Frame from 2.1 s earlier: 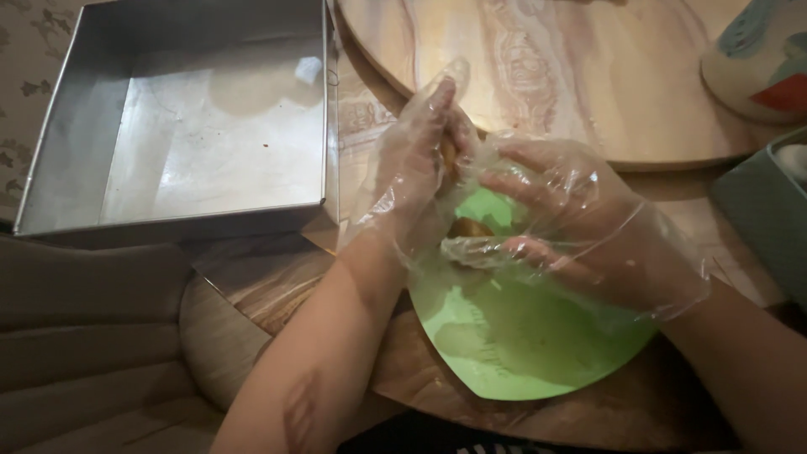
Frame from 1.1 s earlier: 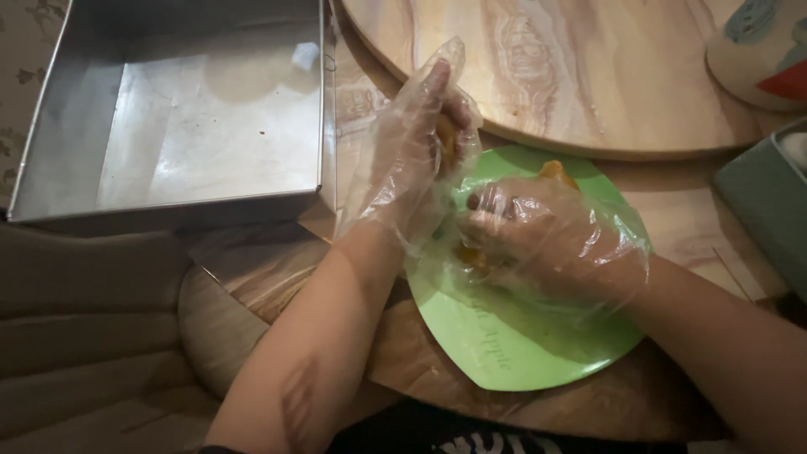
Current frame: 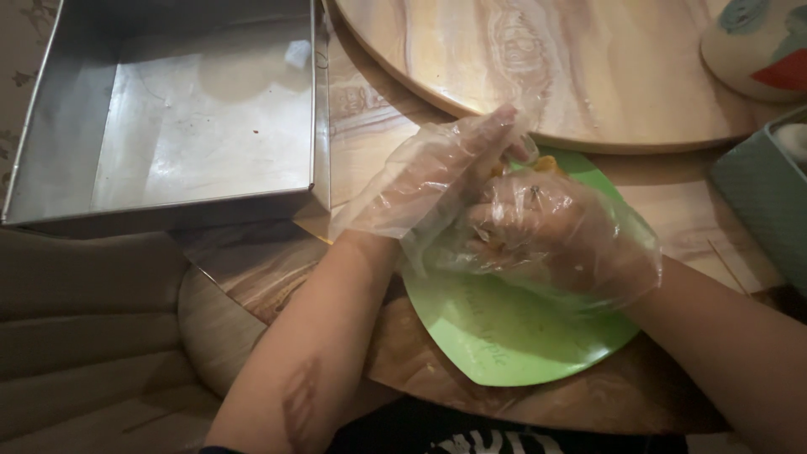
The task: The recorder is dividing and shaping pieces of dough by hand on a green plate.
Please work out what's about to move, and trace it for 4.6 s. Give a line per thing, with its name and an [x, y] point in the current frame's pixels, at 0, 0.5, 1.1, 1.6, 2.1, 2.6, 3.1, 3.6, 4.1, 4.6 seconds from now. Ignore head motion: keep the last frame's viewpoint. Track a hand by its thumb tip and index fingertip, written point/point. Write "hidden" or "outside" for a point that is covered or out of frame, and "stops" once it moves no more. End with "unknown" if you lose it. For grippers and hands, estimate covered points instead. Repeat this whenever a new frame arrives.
brown dough piece: [494, 242] [513, 247] [533, 224] [521, 215] [519, 212] [523, 207] [527, 201] [501, 185] [498, 183] [508, 188]
small brown dough piece: [494, 169] [493, 175] [492, 197] [492, 197] [492, 197] [492, 197] hidden hidden hidden hidden
left hand: [512, 114]/[524, 167] [515, 115]/[531, 162] [510, 104]/[533, 151] [506, 106]/[526, 151] [504, 104]/[527, 150] [497, 101]/[522, 151] [496, 101]/[523, 151] [483, 196]/[502, 112] [501, 112]/[522, 127] [513, 129]/[526, 152]
right hand: [486, 251]/[471, 224] [491, 235]/[499, 232] [502, 211]/[499, 214] [484, 225]/[488, 195] [500, 208]/[510, 207] [503, 232]/[505, 227] [497, 206]/[488, 192] [482, 201]/[477, 163] [482, 205]/[481, 155] [533, 160]/[509, 157]

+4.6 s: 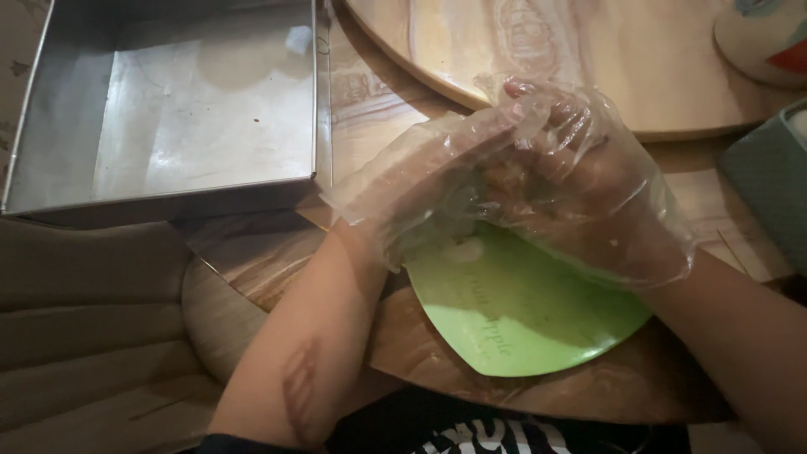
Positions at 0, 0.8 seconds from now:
left hand: [513, 115]/[527, 140] [500, 116]/[504, 141]
right hand: [533, 148]/[509, 144] [484, 192]/[503, 104]

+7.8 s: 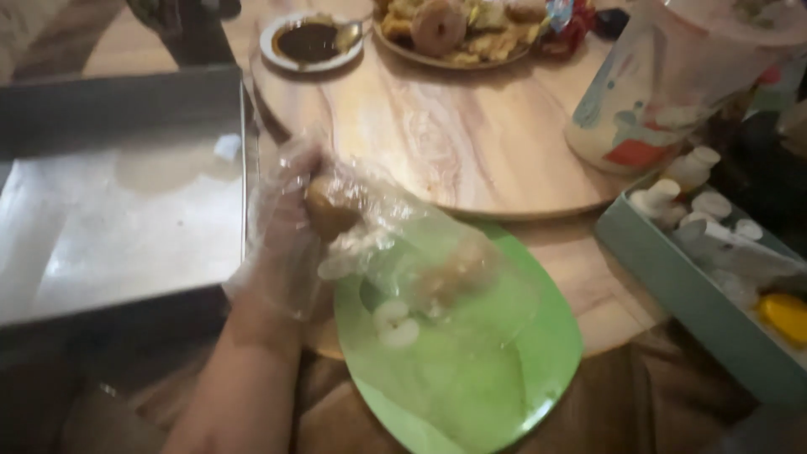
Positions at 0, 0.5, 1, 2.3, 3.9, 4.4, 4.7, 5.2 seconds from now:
brown dough piece: [334, 206] [332, 204] [344, 204] [357, 219] hidden hidden hidden [464, 319]
left hand: [311, 156]/[331, 149] [308, 153]/[324, 158] [319, 151]/[335, 150] [339, 180]/[363, 187] [535, 342]/[575, 330] [538, 295]/[545, 252] [497, 305]/[492, 265] [541, 390]/[563, 377]

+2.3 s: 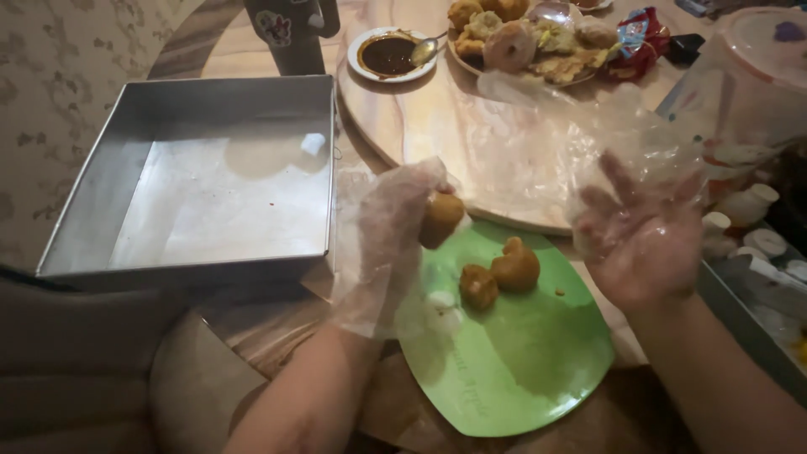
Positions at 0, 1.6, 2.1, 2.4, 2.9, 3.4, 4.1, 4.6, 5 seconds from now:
brown dough piece: [440, 218] hidden hidden hidden [527, 317] [527, 317] [527, 317] [527, 317] [505, 322]
left hand: [429, 183]/[445, 192] [591, 349]/[633, 341] [595, 307]/[608, 266] [550, 314]/[550, 275] [592, 395]/[615, 386] [478, 227]/[489, 229] [462, 180]/[481, 231] [453, 178]/[479, 223] [452, 178]/[474, 230]
right hand: [696, 173]/[673, 179] [638, 235]/[605, 155] [661, 253]/[644, 161] [623, 240]/[570, 203] [569, 244]/[565, 162] [555, 261]/[526, 259] [499, 287]/[502, 262] [527, 264]/[504, 248] [503, 345]/[499, 296]

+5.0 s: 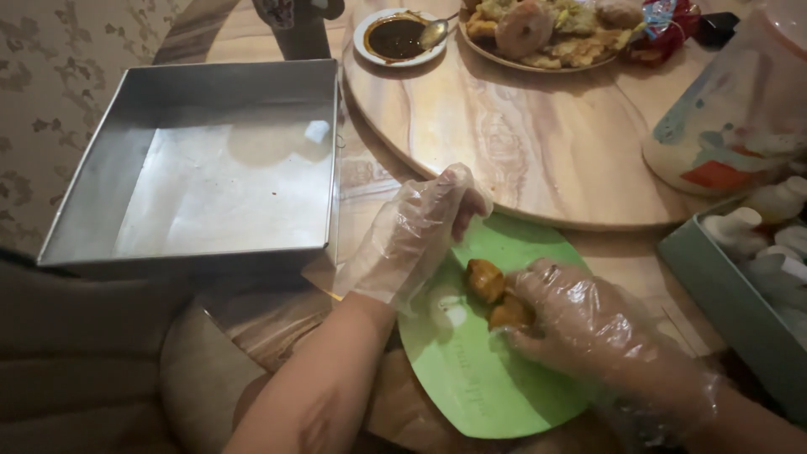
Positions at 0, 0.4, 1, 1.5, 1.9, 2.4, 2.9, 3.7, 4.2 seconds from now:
brown dough piece: [511, 315] [527, 298] [480, 275] [477, 275] [489, 287] [481, 281] [495, 279] stops
left hand: [458, 165]/[481, 219] [451, 161]/[483, 216] [444, 158]/[474, 209] [453, 196]/[473, 207] [446, 158]/[477, 201] [404, 148]/[455, 181] [421, 146]/[462, 187] [445, 159]/[475, 199] [436, 159]/[466, 199]
right hand: [510, 339]/[508, 288] [534, 298]/[521, 302] [470, 303]/[471, 243] [486, 281]/[464, 273] [502, 325]/[468, 250] [476, 292]/[474, 268] [483, 282]/[499, 274] [476, 277]/[495, 278] [486, 282]/[507, 285]

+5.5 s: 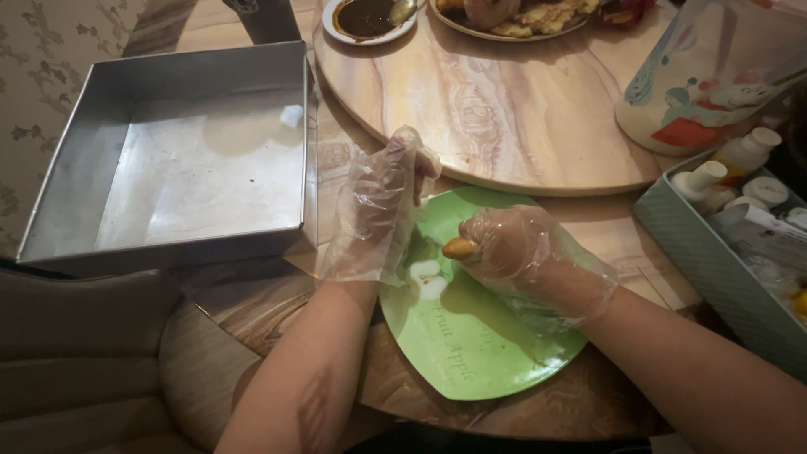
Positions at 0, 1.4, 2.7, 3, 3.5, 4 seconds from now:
brown dough piece: [464, 248] [461, 250] [481, 261] [476, 258] [496, 250] hidden
left hand: [413, 139]/[427, 177] [459, 154]/[460, 193] [455, 209]/[493, 196] [452, 196]/[467, 178] [466, 209]/[471, 180] [544, 281]/[556, 225]
right hand: [452, 241]/[480, 250] [452, 248]/[480, 251] [469, 272]/[469, 262] [465, 277]/[452, 248] [531, 220]/[522, 167] [590, 143]/[585, 127]

